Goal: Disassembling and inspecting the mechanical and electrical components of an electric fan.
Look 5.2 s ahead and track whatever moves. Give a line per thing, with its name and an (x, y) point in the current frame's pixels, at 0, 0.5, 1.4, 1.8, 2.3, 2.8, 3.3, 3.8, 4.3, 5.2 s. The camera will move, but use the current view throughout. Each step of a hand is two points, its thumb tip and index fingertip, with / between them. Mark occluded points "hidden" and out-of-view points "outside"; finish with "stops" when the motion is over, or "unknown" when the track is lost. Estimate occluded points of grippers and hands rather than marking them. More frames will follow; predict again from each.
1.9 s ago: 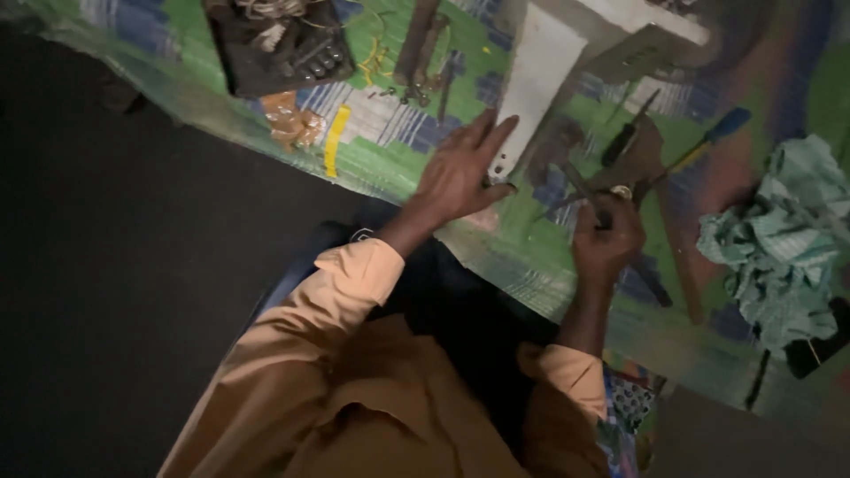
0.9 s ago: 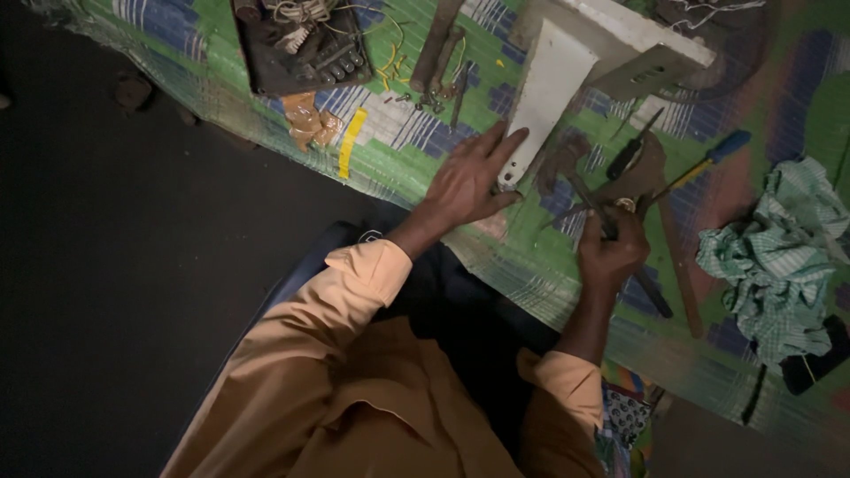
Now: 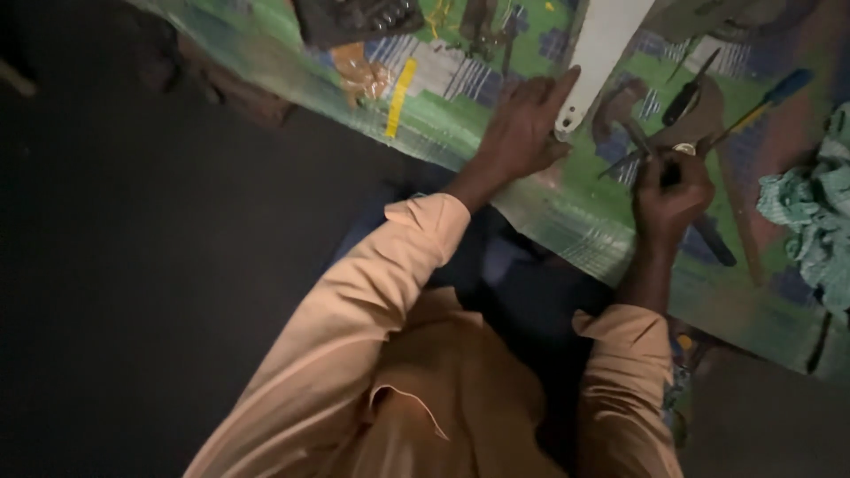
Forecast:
claw hammer: (661, 166) (653, 174) (659, 183) (668, 187) stops
small dark metal block: hidden hidden (532, 123) (539, 127) (551, 132) (551, 133) (549, 133) (544, 134) stops
left hand: (566, 152)/(574, 69) (556, 153)/(563, 73) (521, 137)/(543, 74) (526, 138)/(557, 84) (552, 144)/(572, 101) (549, 143)/(570, 101) (549, 139)/(568, 101) (544, 139)/(564, 104) (544, 140)/(564, 100) (515, 98)/(511, 84)
right hand: (658, 158)/(658, 160) (643, 167)/(651, 167) (649, 175)/(663, 175) (654, 179)/(665, 174) (657, 173)/(672, 165) (653, 175)/(669, 168) (652, 175)/(666, 168) (651, 174)/(666, 167) (648, 178)/(664, 172) (654, 173)/(668, 168)

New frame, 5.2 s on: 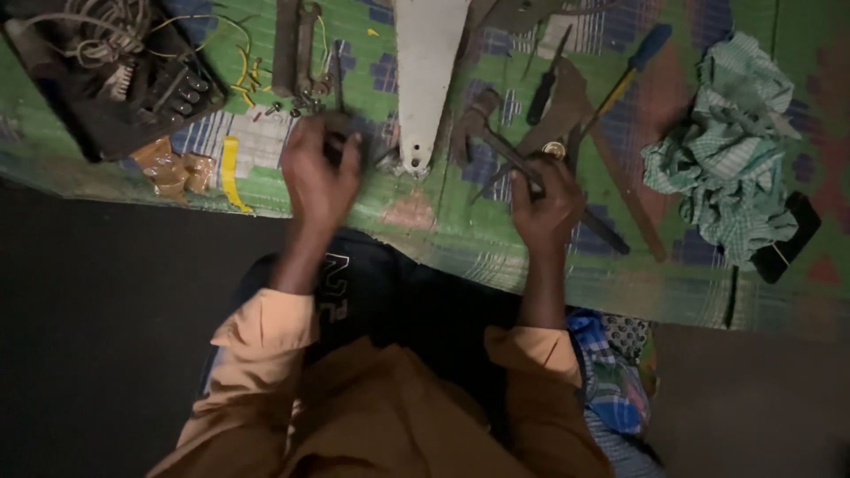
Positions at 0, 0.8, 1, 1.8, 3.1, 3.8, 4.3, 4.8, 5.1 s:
thin metal punch: (337, 80) (355, 104) (362, 116) (367, 123) (334, 107) stops
small metal nut: hidden hidden hidden hidden hidden (337, 133) (341, 150) (396, 150) (409, 159)
left hand: (349, 138)/(339, 125) (383, 133)/(375, 126) (393, 135)/(389, 131) (388, 141)/(397, 141) (296, 116)/(298, 88) (333, 139)/(326, 132) (340, 155)/(341, 122) (389, 153)/(386, 136) (403, 159)/(408, 146)

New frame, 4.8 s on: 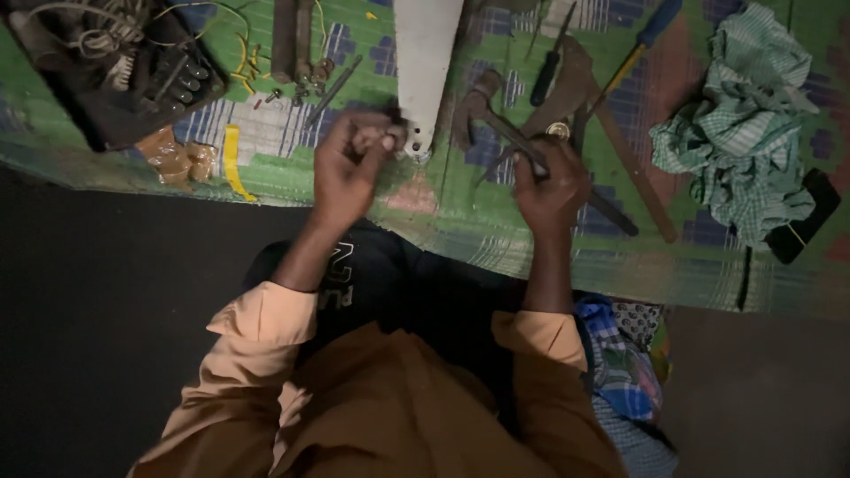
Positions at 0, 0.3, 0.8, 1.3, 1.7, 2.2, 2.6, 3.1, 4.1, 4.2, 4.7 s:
claw hammer: (539, 157) (539, 159) (542, 160) (537, 161) (538, 161) (508, 210) (495, 215) stops
small metal nut: (394, 137) (408, 145) (413, 148) hidden hidden hidden hidden hidden hidden hidden hidden
left hand: (387, 139)/(384, 122) (402, 146)/(407, 132) (406, 153)/(411, 138) (409, 157)/(416, 145) (413, 161)/(416, 148) (408, 167)/(399, 108) (407, 168)/(397, 111) (408, 167)/(394, 109) stops
right hand: (520, 152)/(531, 143) (518, 156)/(533, 144) (520, 155)/(533, 144) (516, 156)/(532, 144) (516, 154)/(527, 138) (496, 208)/(504, 191) (481, 209)/(484, 196) (480, 207)/(485, 196) (482, 213)/(487, 204) (474, 209)/(479, 200) (480, 213)/(487, 203)

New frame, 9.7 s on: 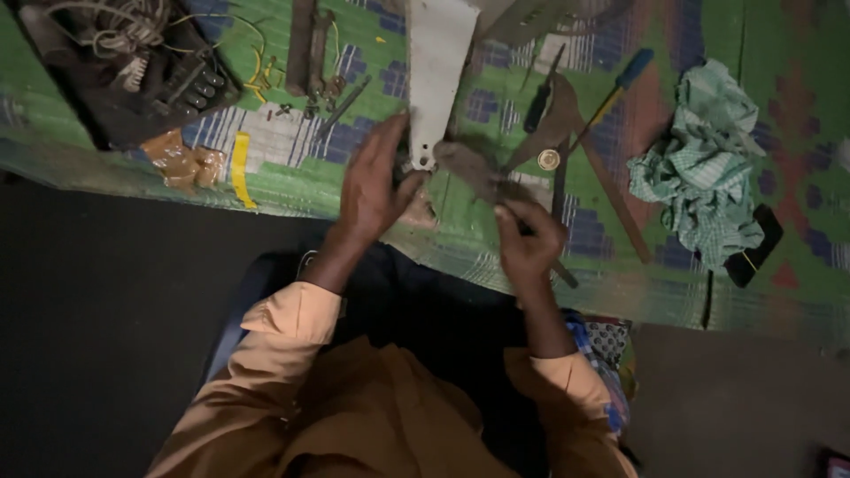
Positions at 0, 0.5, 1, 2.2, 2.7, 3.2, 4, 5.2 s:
claw hammer: (510, 212) (538, 177) (531, 171) (537, 172) (539, 171) (541, 170) (541, 169) (525, 207)
left hand: (420, 178)/(400, 113) (407, 165)/(401, 131) (403, 147)/(393, 113) (433, 312)/(431, 313) (421, 197)/(425, 185) (430, 160)/(436, 146) (437, 165)/(440, 148) (436, 172)/(437, 151)
right hand: (501, 208)/(509, 203) (527, 166)/(536, 161) (514, 160)/(526, 155) (523, 158)/(532, 153) (524, 161)/(534, 154) (523, 160)/(537, 153) (524, 160)/(532, 145) (510, 201)/(517, 187)

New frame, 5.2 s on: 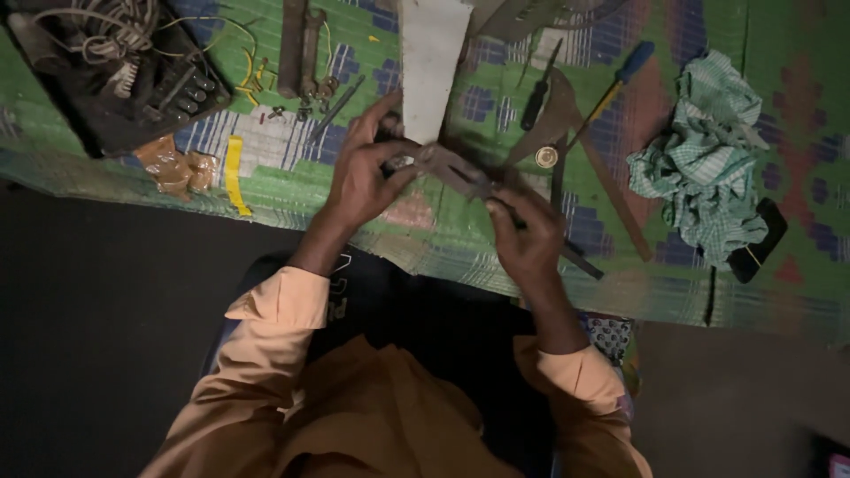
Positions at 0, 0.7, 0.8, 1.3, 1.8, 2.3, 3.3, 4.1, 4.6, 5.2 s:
claw hammer: (507, 207) (502, 212) (496, 210) (500, 209) (555, 167) (540, 164) (545, 156) (542, 166) stops
small metal nut: hidden hidden hidden hidden (353, 114) (356, 106) (361, 89) stops
small dark metal block: (392, 157) (392, 157) (392, 157) (392, 157) (392, 157) (392, 157) hidden (389, 144) (382, 138) hidden
left hand: (419, 173)/(418, 152) (419, 171)/(412, 120) (418, 173)/(413, 118) (417, 172)/(411, 116) (348, 118)/(345, 98) (369, 130)/(349, 83) (410, 175)/(402, 121) (367, 148)/(370, 144) (369, 150)/(363, 121) (400, 182)/(405, 145)
right hand: (491, 202)/(498, 187) (483, 202)/(491, 191) (485, 204)/(493, 195) (480, 199)/(486, 195) (538, 152)/(551, 151) (537, 155)/(553, 148) (535, 150)/(550, 145) (546, 146)/(554, 144) (434, 96)/(461, 67) (434, 90)/(434, 79)

